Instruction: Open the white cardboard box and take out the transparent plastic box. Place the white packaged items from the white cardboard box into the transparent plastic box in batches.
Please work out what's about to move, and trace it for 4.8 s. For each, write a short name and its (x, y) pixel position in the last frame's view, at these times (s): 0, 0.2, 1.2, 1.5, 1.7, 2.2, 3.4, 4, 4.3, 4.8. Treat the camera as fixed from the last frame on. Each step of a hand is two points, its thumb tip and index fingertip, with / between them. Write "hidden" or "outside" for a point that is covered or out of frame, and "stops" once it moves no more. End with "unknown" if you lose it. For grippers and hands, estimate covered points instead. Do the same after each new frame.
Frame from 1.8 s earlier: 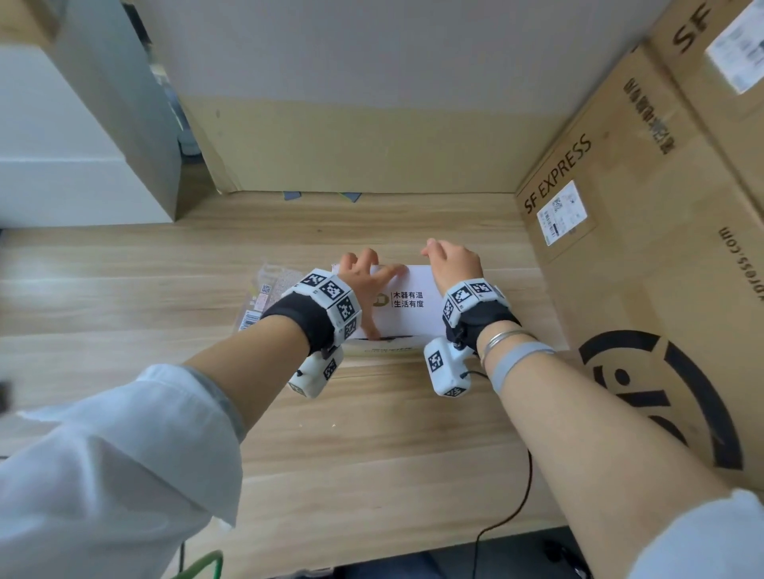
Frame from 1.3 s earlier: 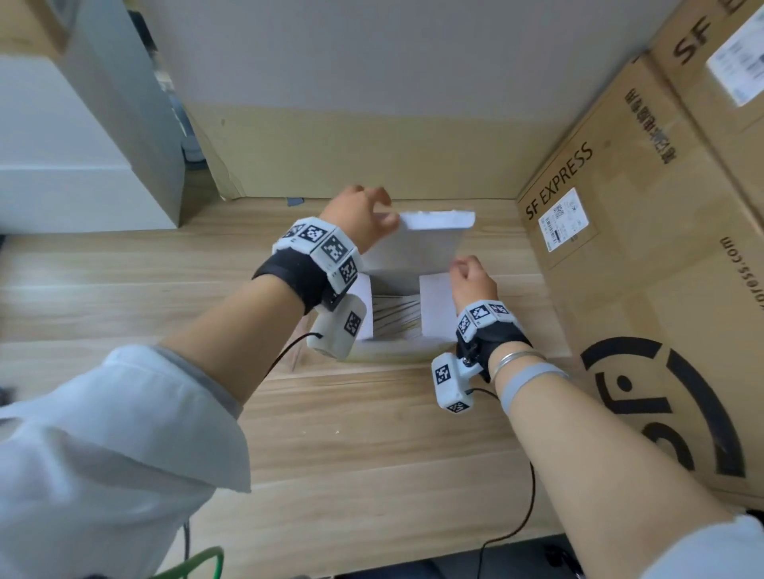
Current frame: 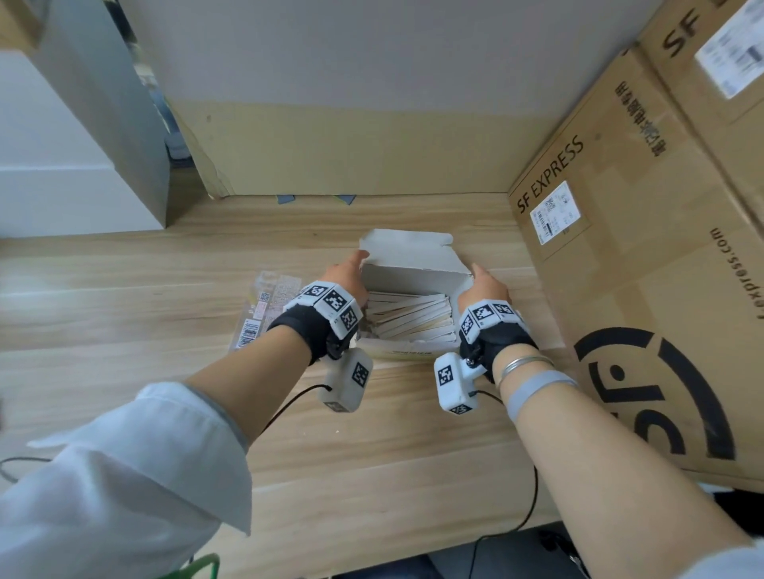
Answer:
white cardboard box: (409, 306) (399, 308) (399, 308) (399, 308) (399, 308) (425, 307) (423, 290) (402, 291) stops
transparent plastic box: (265, 310) (265, 310) (249, 307) (262, 319) (262, 319) (262, 319) (262, 319) (262, 319) (262, 319) (267, 305)
bunch of white wrapped sticks: hidden hidden hidden hidden hidden hidden (389, 313) (389, 256) (341, 232) (293, 253)
left hand: (355, 292)/(364, 251) (344, 260)/(336, 244) (248, 244)/(251, 261) (274, 246)/(270, 240) (344, 255)/(341, 237) (357, 300)/(342, 259) (363, 305)/(351, 272) (318, 257)/(327, 231) (263, 268)/(276, 259) (266, 256)/(273, 256)
right hand: (467, 292)/(470, 272) (412, 262)/(408, 245) (315, 271)/(304, 260) (349, 268)/(341, 270) (398, 281)/(383, 284) (423, 296)/(408, 294) (408, 323)/(400, 321) (363, 259)/(380, 281) (314, 212)/(328, 245) (268, 239)/(275, 243)

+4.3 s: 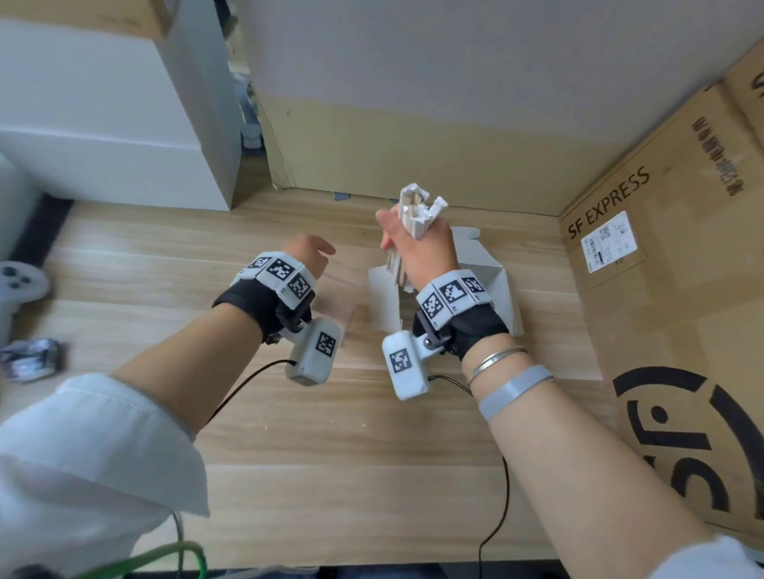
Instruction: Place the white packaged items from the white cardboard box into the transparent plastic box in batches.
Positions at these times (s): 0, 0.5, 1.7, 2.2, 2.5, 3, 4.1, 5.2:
transparent plastic box: (338, 304) (329, 289) (337, 293) (337, 293) (337, 293) (337, 293) (351, 295) (338, 298)
bunch of white wrapped sticks: (412, 229) (356, 245) (354, 277) (354, 277) (354, 277) (354, 277) (354, 277) hidden
bunch of white wrapped sticks: hidden hidden hidden hidden (422, 323) (424, 330) (412, 224) (356, 260)
left hand: (320, 257)/(332, 250) (324, 246)/(329, 248) (400, 298)/(389, 242) (399, 300)/(405, 259) (397, 302)/(401, 261) (399, 299)/(404, 263) (344, 255)/(349, 245) (322, 252)/(336, 248)
right hand: (381, 209)/(391, 242) (331, 230)/(335, 235) (446, 300)/(438, 294) (439, 333)/(433, 307) (438, 333)/(437, 328) (440, 334)/(440, 331) (388, 205)/(400, 237) (326, 266)/(338, 249)

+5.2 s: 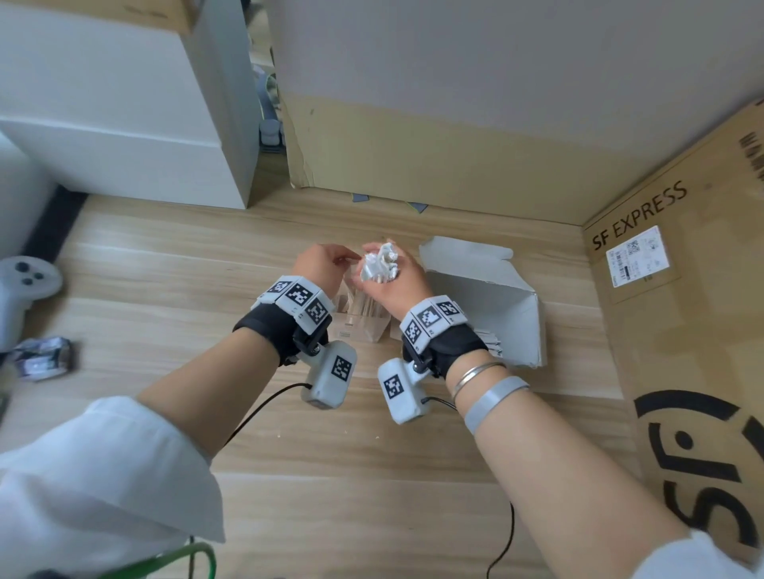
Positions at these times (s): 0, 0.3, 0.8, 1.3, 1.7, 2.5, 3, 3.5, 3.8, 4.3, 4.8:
white cardboard box: (483, 313) (483, 313) (483, 313) (490, 309) (504, 304) (504, 309) (504, 309) (489, 309) stops
transparent plastic box: (361, 310) (363, 311) (380, 306) (380, 306) (380, 306) (380, 306) (380, 306) (380, 306) (380, 306) (367, 308) (367, 310)
bunch of white wrapped sticks: hidden hidden hidden hidden hidden (440, 339) (441, 345) (476, 287) (458, 247) (386, 260) (376, 284)
left hand: (343, 260)/(356, 255) (344, 259)/(358, 257) (405, 255)/(424, 237) (418, 311)/(417, 253) (429, 310)/(432, 267) (428, 316)/(426, 273) (428, 317)/(418, 269) (422, 293)/(424, 257) (395, 279)/(390, 250) (359, 265)/(362, 256) (350, 269)/(359, 259)
right hand: (348, 276)/(360, 257) (372, 267)/(372, 263) (446, 270)/(441, 282) (471, 314)/(460, 315) (462, 330)/(462, 312) (452, 358)/(455, 348) (459, 350)/(458, 343) (446, 291)/(466, 307) (433, 222)/(447, 252) (358, 247)/(366, 263) (357, 295)/(364, 280)

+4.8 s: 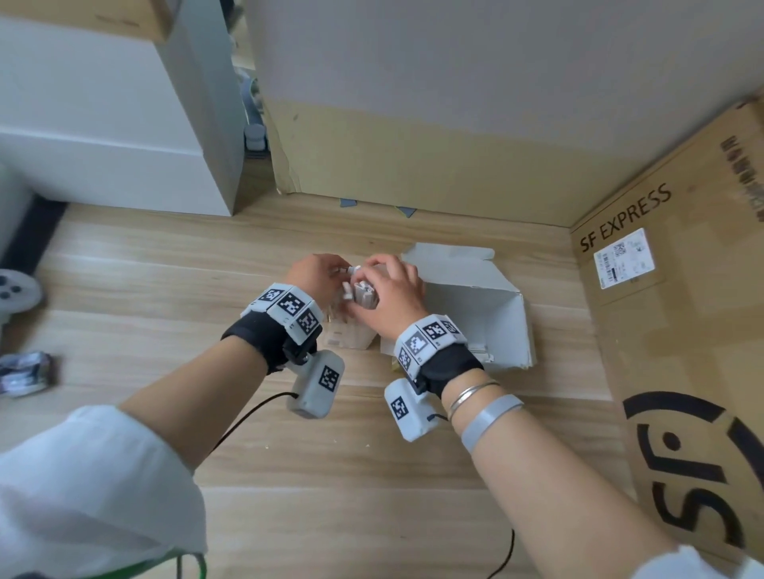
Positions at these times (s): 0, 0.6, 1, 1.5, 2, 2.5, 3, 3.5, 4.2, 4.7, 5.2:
white cardboard box: (470, 314) (470, 314) (476, 315) (488, 314) (490, 316) (480, 320) (473, 324) (473, 324) (473, 324) (473, 324) (481, 323)
transparent plastic box: (352, 321) (370, 319) (370, 319) (370, 319) (370, 319) (370, 319) (370, 319) (352, 319) (359, 320) (371, 315) (371, 315)
bunch of white wrapped sticks: hidden hidden hidden hidden (428, 347) (448, 309) (440, 263) (376, 264) (374, 285) hidden hidden
left hand: (337, 277)/(346, 267) (436, 298)/(442, 266) (408, 319)/(398, 262) (416, 323)/(413, 271) (413, 327)/(412, 272) (408, 323)/(411, 268) (383, 282)/(382, 252) (350, 276)/(353, 259) (354, 264)/(361, 259) (431, 270)/(437, 253) (411, 324)/(408, 263)
right hand: (344, 304)/(351, 289) (454, 312)/(445, 319) (457, 327)/(448, 322) (450, 345)/(443, 331) (451, 352)/(449, 341) (429, 316)/(439, 324) (407, 247)/(426, 277) (345, 256)/(359, 271) (365, 287)/(368, 299) (441, 299)/(435, 307) (454, 329)/(448, 341)

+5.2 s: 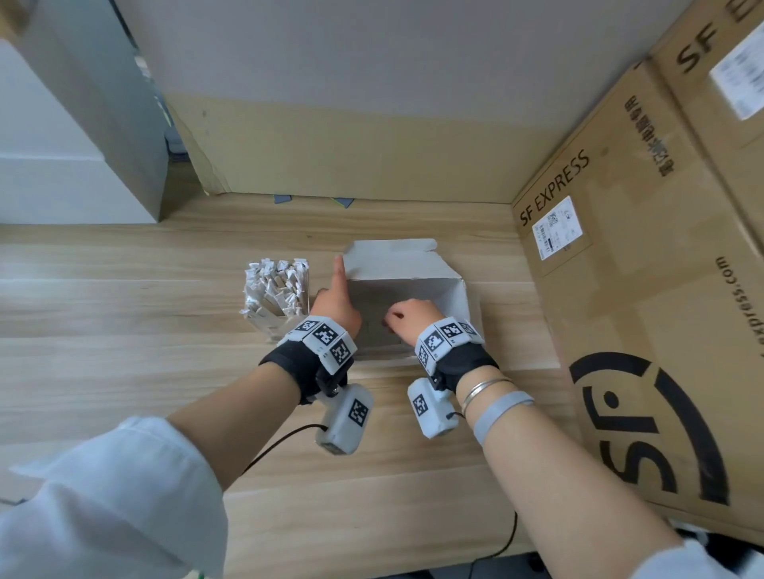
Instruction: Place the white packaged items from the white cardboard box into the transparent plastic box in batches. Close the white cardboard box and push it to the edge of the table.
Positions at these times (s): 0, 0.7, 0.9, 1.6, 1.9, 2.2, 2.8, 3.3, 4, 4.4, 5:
white cardboard box: (405, 303) (418, 297) (419, 297) (402, 312) (377, 310) stops
transparent plastic box: (277, 304) (277, 304) (277, 304) (277, 304) (277, 304) (268, 311) (266, 311) (275, 306) (295, 203) (302, 210) (299, 214)
bunch of white wrapped sticks: hidden hidden hidden (375, 290) (350, 231) (301, 228) (294, 271) hidden hidden hidden hidden
left hand: (343, 312)/(335, 251) (350, 323)/(359, 271) (347, 323)/(359, 267) (345, 299)/(360, 264) (306, 273)/(305, 245) (275, 274)/(283, 253) (277, 272)/(274, 259) (281, 269)/(260, 253) (294, 168)/(267, 150) (287, 161)/(267, 156) (355, 237)/(349, 210)
right hand: (391, 313)/(389, 326) (393, 323)/(398, 315) (387, 330)/(393, 325) (366, 295)/(365, 305) (320, 224)/(339, 258) (275, 203)/(289, 243) (280, 270)/(289, 287) (307, 262)/(312, 263) (327, 170)/(321, 187) (330, 165)/(332, 193) (398, 236)/(379, 242)

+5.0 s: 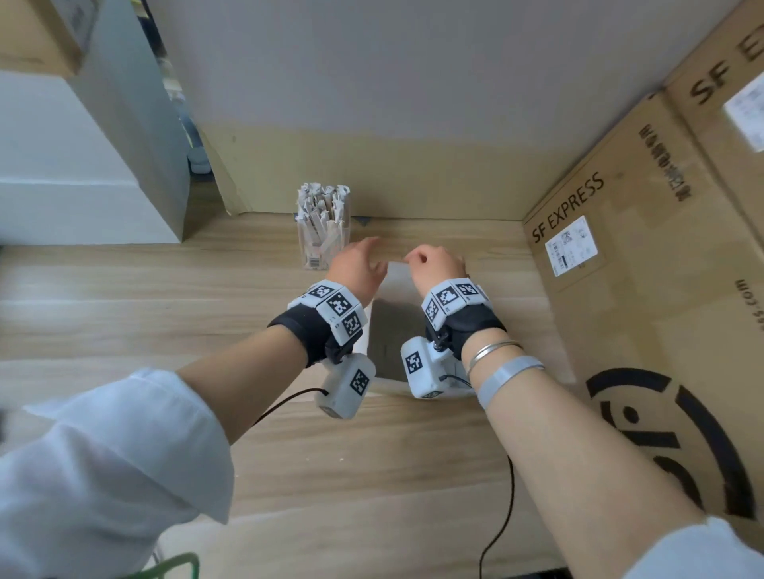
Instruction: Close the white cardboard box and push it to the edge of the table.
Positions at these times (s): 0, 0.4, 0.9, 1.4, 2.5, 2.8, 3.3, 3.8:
white cardboard box: (403, 334) (405, 347) (375, 359) (370, 353) (394, 362) (388, 348) (425, 284) (437, 226)
left hand: (383, 259)/(375, 232) (354, 326)/(346, 307) (318, 314)/(298, 298) (326, 328)/(306, 293) (371, 378)/(388, 315) (372, 347)/(360, 298) (387, 275)/(380, 248) (394, 228)/(389, 203)
right hand: (423, 256)/(402, 262) (433, 297)/(437, 274) (429, 299)/(431, 289) (418, 296)/(424, 284) (430, 311)/(419, 311) (415, 323)/(418, 309) (447, 275)/(452, 254) (447, 228)/(451, 207)

